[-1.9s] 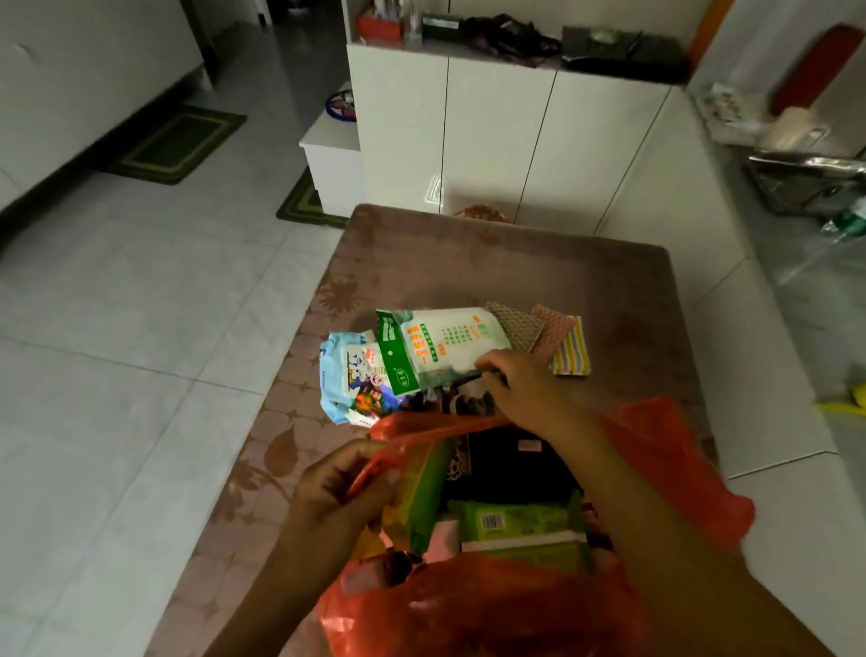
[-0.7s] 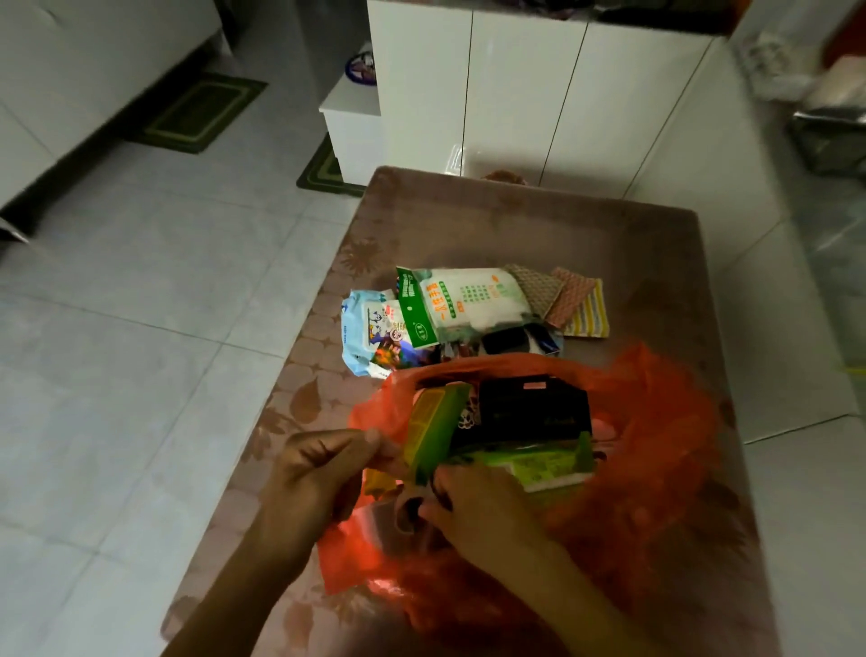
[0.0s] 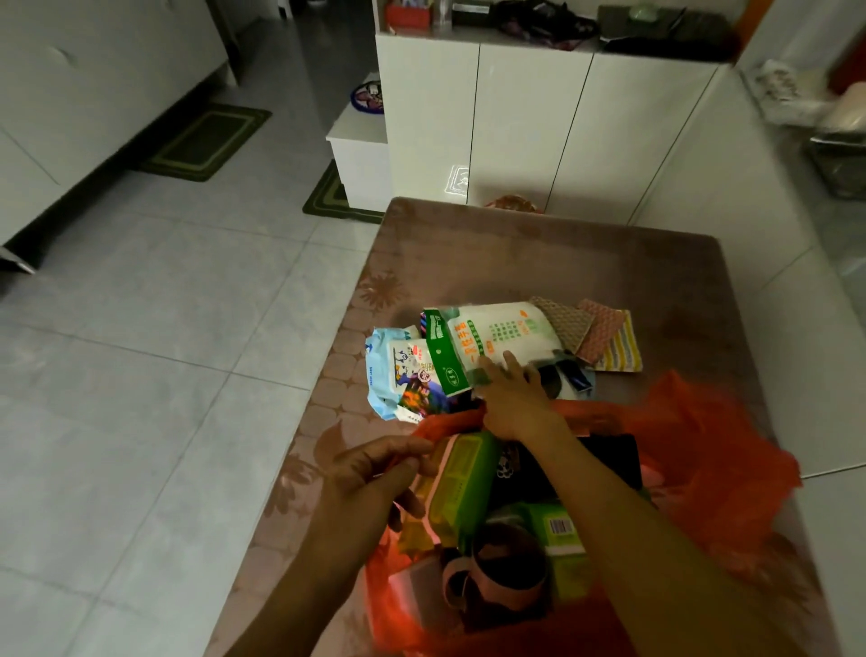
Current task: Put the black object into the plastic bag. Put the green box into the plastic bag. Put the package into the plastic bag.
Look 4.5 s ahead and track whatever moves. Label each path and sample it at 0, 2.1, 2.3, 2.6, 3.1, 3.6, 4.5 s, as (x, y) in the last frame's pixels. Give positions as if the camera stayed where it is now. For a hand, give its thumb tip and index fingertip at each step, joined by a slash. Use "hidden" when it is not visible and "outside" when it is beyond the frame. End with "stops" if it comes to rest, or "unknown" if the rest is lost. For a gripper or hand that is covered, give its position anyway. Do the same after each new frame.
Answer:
red plastic bag: (575, 535) (549, 524) (542, 542) (633, 576) (663, 604) (569, 549) (593, 570)
green disposable glove pack: (492, 341) (603, 553) stops
white and blue salt packet: (418, 379) (435, 352) (430, 304) (664, 420) hidden hidden hidden
black eye mask in packet: (474, 340) (474, 340) (474, 340) (474, 340) (474, 340) (462, 342) (652, 533)
left hand: (406, 461)/(430, 447) (425, 370)/(422, 364) (422, 331)/(421, 323) (623, 413)/(613, 414) (691, 545)/(708, 534) (454, 381)/(436, 369) (570, 527)/(593, 506)
right hand: (491, 411)/(474, 376) (700, 475)/(714, 442) (706, 514)/(705, 483) (861, 465)/outside (824, 491)/(838, 490) (661, 469)/(640, 438) (786, 433)/(778, 418)

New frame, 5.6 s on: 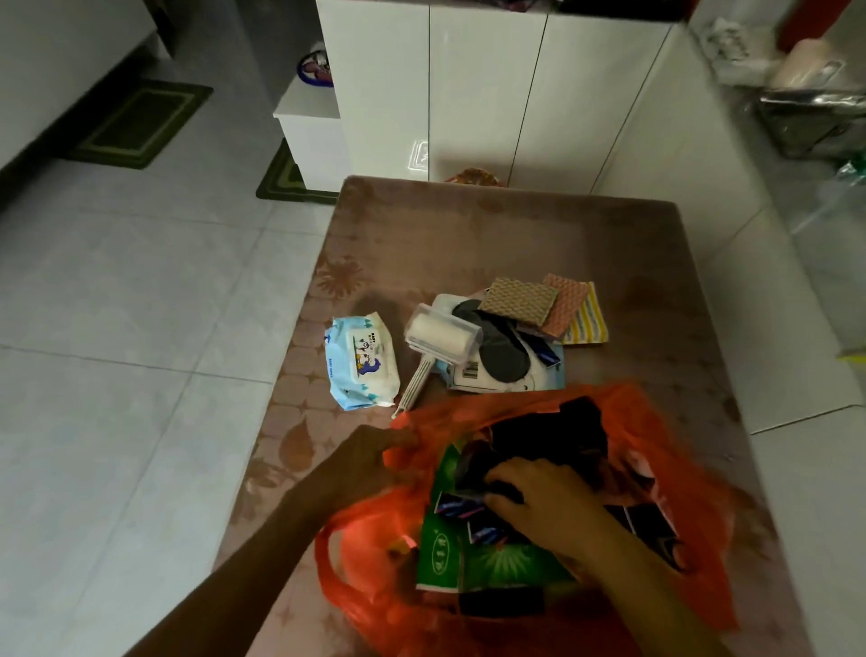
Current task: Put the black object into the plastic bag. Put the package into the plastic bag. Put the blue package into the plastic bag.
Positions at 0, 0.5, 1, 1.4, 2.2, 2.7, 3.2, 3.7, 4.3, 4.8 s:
red plastic bag: hidden (521, 545) (521, 545) (521, 545) (547, 566) (553, 551) (528, 535) (528, 535) (565, 566) (614, 601)
black eye mask in packet: (501, 494) (498, 486) (537, 498) (616, 628) stops
lint roller with clear cover: (441, 336) (438, 338) (434, 341) (586, 340) (519, 423) (395, 545) (373, 562) stops
light blue wet wipes pack: (361, 360) (361, 360) (361, 360) (361, 360) (361, 360) (361, 360) (361, 360) (364, 355) (547, 422) (672, 479)
right hand: (483, 492)/(478, 473) (512, 437)/(501, 437) (579, 465)/(567, 452) (544, 375)/(526, 368) (514, 491)/(514, 430) (446, 555)/(406, 517) (480, 459)/(463, 439) (589, 422)/(572, 402) (759, 411)/(738, 406) (833, 445)/(805, 446)

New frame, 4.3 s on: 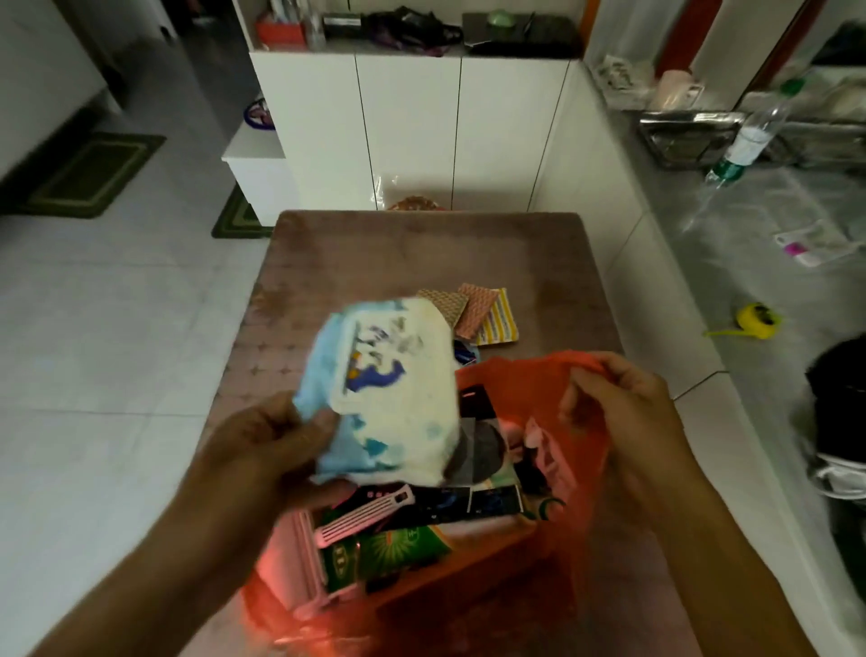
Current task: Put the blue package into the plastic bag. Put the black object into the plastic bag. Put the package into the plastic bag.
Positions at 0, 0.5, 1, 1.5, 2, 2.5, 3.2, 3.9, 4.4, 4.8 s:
red plastic bag: (433, 522) (449, 535) (417, 530) (431, 494) (419, 478) (423, 501) (427, 472) (405, 514) (419, 518) (423, 499)
light blue wet wipes pack: (382, 393) (541, 443) (517, 412) stops
black eye mask in packet: (464, 352) (464, 352) (464, 352) (400, 335) (409, 335) (410, 452) (375, 467) (375, 467) hidden hidden
blue and white flat packet: (400, 368) (400, 368) (400, 368) (400, 368) (400, 368) (400, 368) (411, 368) (350, 385) (402, 456) (396, 494)
left hand: (363, 438)/(378, 435) (535, 457)/(513, 475) (480, 438)/(486, 422) (320, 489)/(329, 453) (329, 444)/(342, 432) (303, 422)/(336, 398) (314, 418)/(354, 405) (321, 424)/(347, 400) stops
right hand: (577, 372)/(562, 369) (613, 389)/(593, 392) (536, 385)/(545, 322) (398, 388)/(404, 351) (424, 361)/(427, 358) (481, 459)/(433, 434) (352, 417)/(355, 406) (436, 378)/(412, 387) (390, 477)/(374, 431) (369, 406)/(383, 419)

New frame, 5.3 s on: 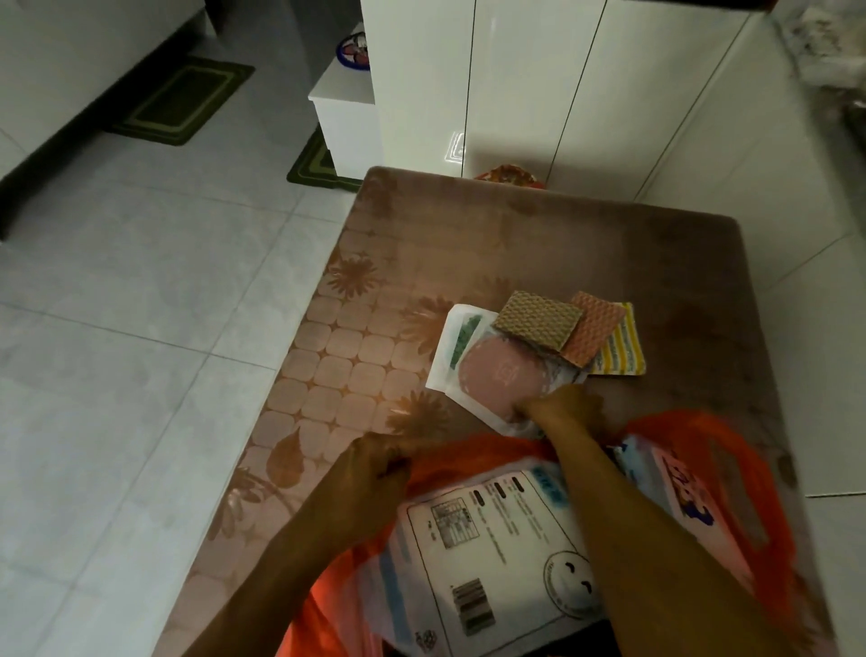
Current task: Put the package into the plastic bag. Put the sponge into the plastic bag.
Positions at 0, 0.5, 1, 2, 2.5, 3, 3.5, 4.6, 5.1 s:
red plastic bag: (528, 555) (517, 519) (502, 583) (529, 554) (509, 581) (518, 638) (523, 637) outside (601, 636)
packet with round pink pad: (505, 377) (503, 360) (521, 444) (504, 530) (488, 524) (476, 477) hidden hidden hidden
packet with green flower-shaped pad: (463, 344) (463, 344) (463, 344) (500, 352) (517, 364) outside (652, 535) stops
left hand: (409, 458)/(448, 454) (400, 443)/(444, 428) (422, 452)/(457, 433) (468, 521)/(475, 459) (440, 504)/(458, 443) (433, 459)/(458, 427) (349, 501)/(341, 525) (306, 427)/(362, 456) (343, 405)/(387, 421)
right hand: (510, 408)/(577, 391) (526, 388)/(534, 391) (579, 456)/(572, 461) (529, 388)/(553, 388) (556, 380)/(550, 347) (612, 607)/(596, 561) (648, 455)/(663, 438) outside outside

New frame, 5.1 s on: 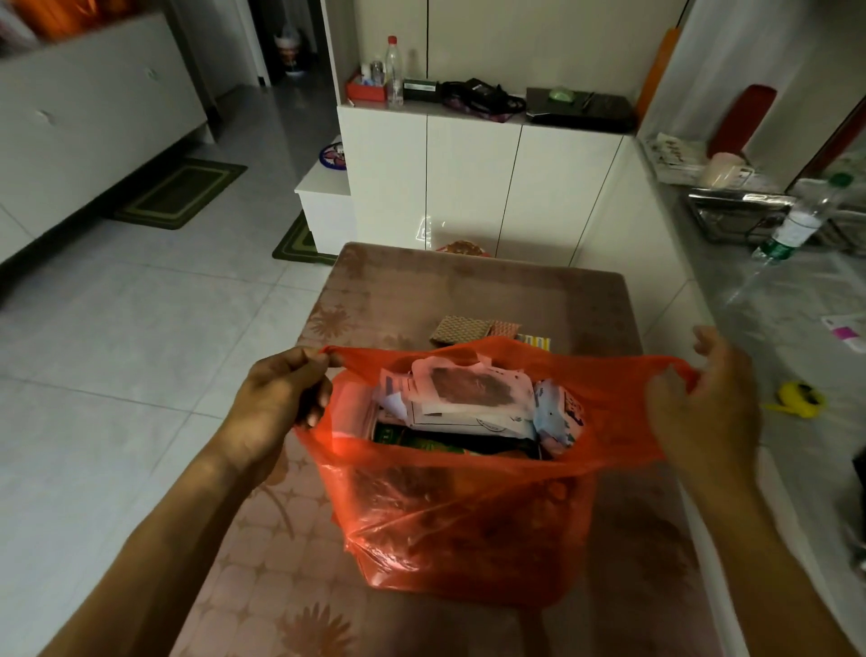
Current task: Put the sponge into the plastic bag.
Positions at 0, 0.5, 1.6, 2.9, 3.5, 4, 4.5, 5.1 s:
red plastic bag: (467, 474) (472, 485) (455, 487) (453, 485) (455, 476) (459, 485) (449, 484) (485, 463)
packet with green flower-shaped pad: (472, 389) (475, 410) (499, 422) stops
tan woven sponge: (461, 329) (461, 329) (459, 325) (512, 396) stops
pink woven sponge: (505, 329) (505, 329) (505, 329) (488, 330) (428, 377) (406, 403) stops
left hand: (324, 357)/(348, 367) (332, 372)/(348, 388) (408, 377)/(418, 364) (433, 379)/(444, 388) (363, 299)/(393, 311) (354, 341)/(388, 362) (301, 311)/(342, 315) (331, 332)/(365, 332)
right hand: (643, 370)/(664, 335) (495, 446)/(491, 402) (468, 352)/(469, 339) (501, 349)/(497, 352) (464, 395)/(456, 387) (505, 373)/(508, 328) (540, 351)/(534, 355) (550, 405)/(558, 401)

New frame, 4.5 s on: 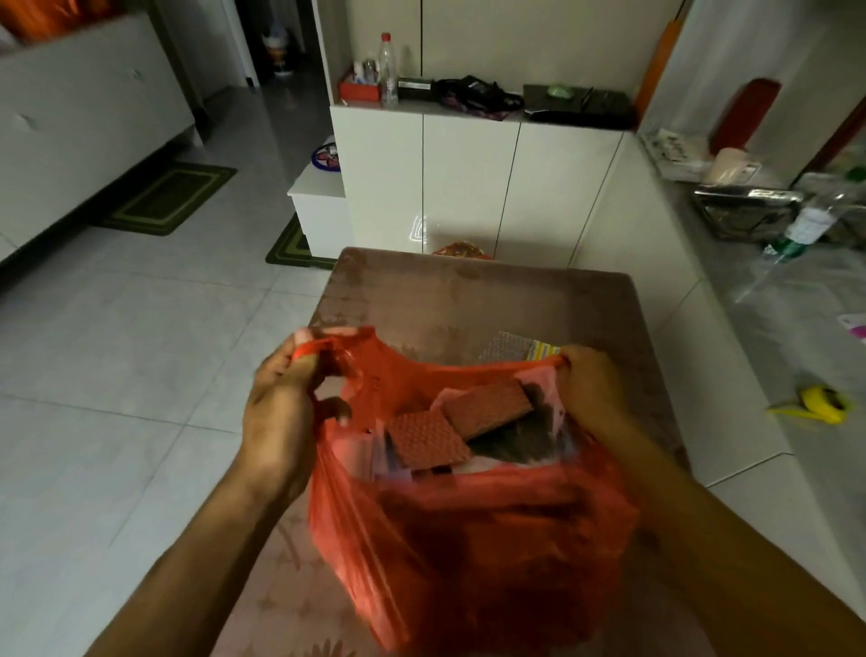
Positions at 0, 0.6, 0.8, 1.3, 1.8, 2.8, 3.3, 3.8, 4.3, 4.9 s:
red plastic bag: (467, 501) (506, 479) (529, 478) (504, 493) (480, 477) stops
blue and white flat packet: (452, 447) (452, 447) (468, 426) (417, 504) (463, 526) stops
packet with green flower-shaped pad: (514, 440) (514, 440) (516, 456) (520, 493) stops
pink woven sponge: (428, 439) (428, 439) (428, 439) (428, 439) (500, 412) (486, 421) (475, 405) (479, 409) (480, 411) (480, 402)
yellow striped sponge: (544, 351) (544, 351) (544, 351) (544, 351) (544, 351) (544, 354) (598, 341) (573, 362) (555, 376) (550, 386)
left hand: (315, 334)/(361, 337) (348, 354)/(385, 353) (367, 340)/(399, 337) (396, 369)/(427, 346) (494, 429)/(509, 388) (489, 445)/(490, 403) (487, 445)/(488, 412) (491, 447)/(491, 412) (492, 450)/(494, 413) (484, 415)/(491, 391)
right hand: (567, 363)/(559, 366) (581, 422)/(589, 417) (497, 435)/(502, 388) (440, 533)/(457, 461) (504, 420)/(510, 439) (542, 382)/(544, 378) (609, 351)/(609, 340) (584, 412)/(582, 390) (568, 395)/(581, 382) (573, 422)/(569, 400)

